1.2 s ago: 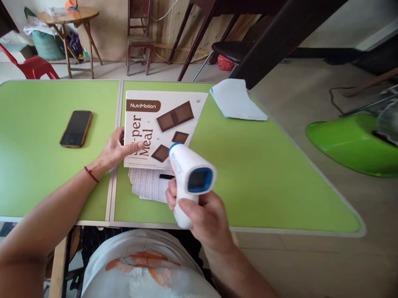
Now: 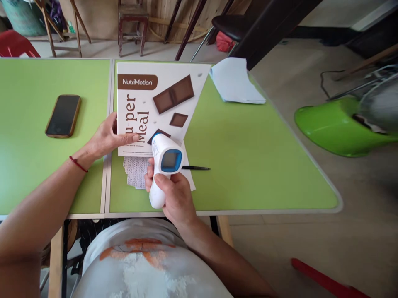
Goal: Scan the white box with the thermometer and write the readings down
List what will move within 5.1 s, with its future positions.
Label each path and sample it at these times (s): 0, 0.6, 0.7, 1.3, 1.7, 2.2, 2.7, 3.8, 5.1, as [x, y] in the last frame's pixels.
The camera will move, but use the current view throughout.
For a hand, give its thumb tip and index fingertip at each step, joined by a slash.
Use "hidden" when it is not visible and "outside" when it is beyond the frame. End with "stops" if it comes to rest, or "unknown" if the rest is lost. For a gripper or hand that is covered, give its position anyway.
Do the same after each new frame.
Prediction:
right hand: [152, 174]/[152, 182] [150, 175]/[148, 178] [149, 175]/[147, 180] [146, 176]/[146, 179] [146, 176]/[146, 179] [147, 177]/[146, 175] [149, 178]/[147, 175] [149, 178]/[148, 175] [148, 176]/[147, 178]

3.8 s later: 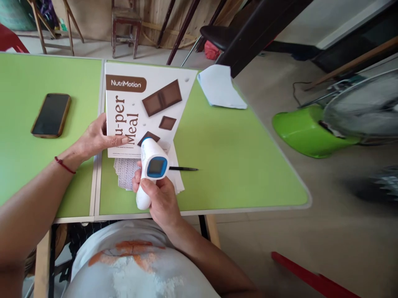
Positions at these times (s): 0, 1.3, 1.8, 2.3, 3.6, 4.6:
white NutriMotion box: [146, 110] [144, 112] [146, 113] [143, 116] [133, 94] [141, 103]
white and blue infrared thermometer: [151, 171] [150, 170] [152, 171] [151, 173] [181, 133] [187, 135]
black pen: [174, 168] [174, 168] [174, 168] [174, 168] [174, 168] [278, 218]
left hand: [134, 143]/[129, 124] [130, 143]/[123, 126] [131, 144]/[124, 122] [129, 144]/[122, 126] [122, 131]/[108, 99] [140, 187]/[152, 162]
right hand: [139, 179]/[139, 177] [138, 178]/[138, 180] [140, 179]/[139, 179] [139, 179]/[138, 176] [174, 137]/[175, 127] [224, 185]/[223, 184]

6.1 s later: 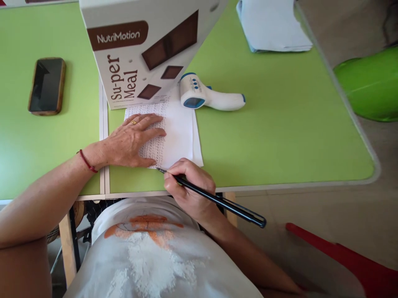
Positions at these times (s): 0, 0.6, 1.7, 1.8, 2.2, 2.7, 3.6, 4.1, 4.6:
black pen: [211, 196] [214, 195] [219, 195] [218, 195] [216, 194] [217, 197] [206, 157] [237, 120] [251, 108]
left hand: [152, 164]/[163, 137] [152, 163]/[163, 136] [151, 164]/[163, 136] [151, 163]/[163, 136] [152, 164]/[164, 137] [151, 163]/[164, 136] [148, 159]/[158, 138] [101, 66]/[76, 80] unknown
right hand: [166, 173]/[172, 183] [168, 173]/[173, 183] [171, 172]/[177, 182] [171, 172]/[176, 182] [169, 172]/[176, 182] [171, 172]/[176, 182] [210, 141]/[201, 140] [252, 113]/[243, 112] [216, 88]/[209, 67]

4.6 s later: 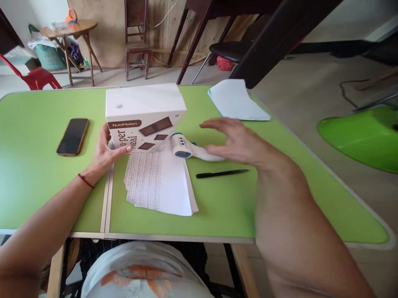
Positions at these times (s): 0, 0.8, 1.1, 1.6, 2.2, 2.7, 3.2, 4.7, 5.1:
white NutriMotion box: [146, 120] [143, 120] [137, 115] [125, 106] [147, 116] [158, 121] stops
white and blue infrared thermometer: [194, 150] [208, 138] [209, 141] stops
black pen: [222, 173] [222, 173] [222, 173] [222, 173] [222, 173] [222, 173] [222, 173] [218, 175] [212, 167]
stack of handwritten paper sheets: [160, 179] [160, 179] [160, 179] [153, 191] [148, 210] [150, 210] [151, 209] stops
right hand: [205, 147]/[197, 132] [212, 146]/[206, 138] [179, 148]/[175, 130] [154, 173]/[153, 147] [157, 176]/[150, 161] [168, 170]/[161, 164] [170, 168]/[168, 169] [226, 174]/[221, 178] [194, 159]/[197, 159]

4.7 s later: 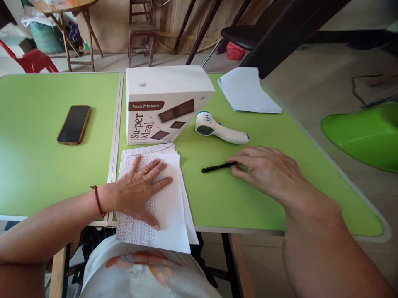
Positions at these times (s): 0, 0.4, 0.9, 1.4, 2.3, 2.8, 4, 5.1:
black pen: [226, 165] [238, 152] [203, 158] [201, 158] [198, 159] [198, 160] [200, 160] [204, 159]
right hand: [231, 164]/[225, 168] [203, 147]/[206, 148] [174, 154]/[174, 151] [171, 154]/[173, 158] [170, 154]/[172, 159] [170, 155]/[173, 158] [172, 155]/[175, 158] [175, 153]/[176, 156]

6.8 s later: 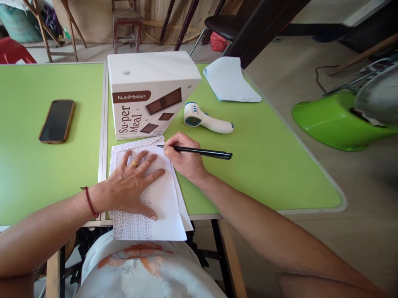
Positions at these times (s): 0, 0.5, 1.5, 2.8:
white NutriMotion box: [150, 96] [150, 96] [150, 96] [157, 117]
black pen: [195, 151] [165, 158] [167, 171] [167, 171]
left hand: [157, 220]/[164, 171] [149, 183]/[150, 168] [131, 129]/[120, 103] [135, 141]/[128, 123]
right hand: [165, 147]/[167, 149] [179, 147]/[172, 150] [159, 166]/[159, 154] [196, 129]/[197, 120]

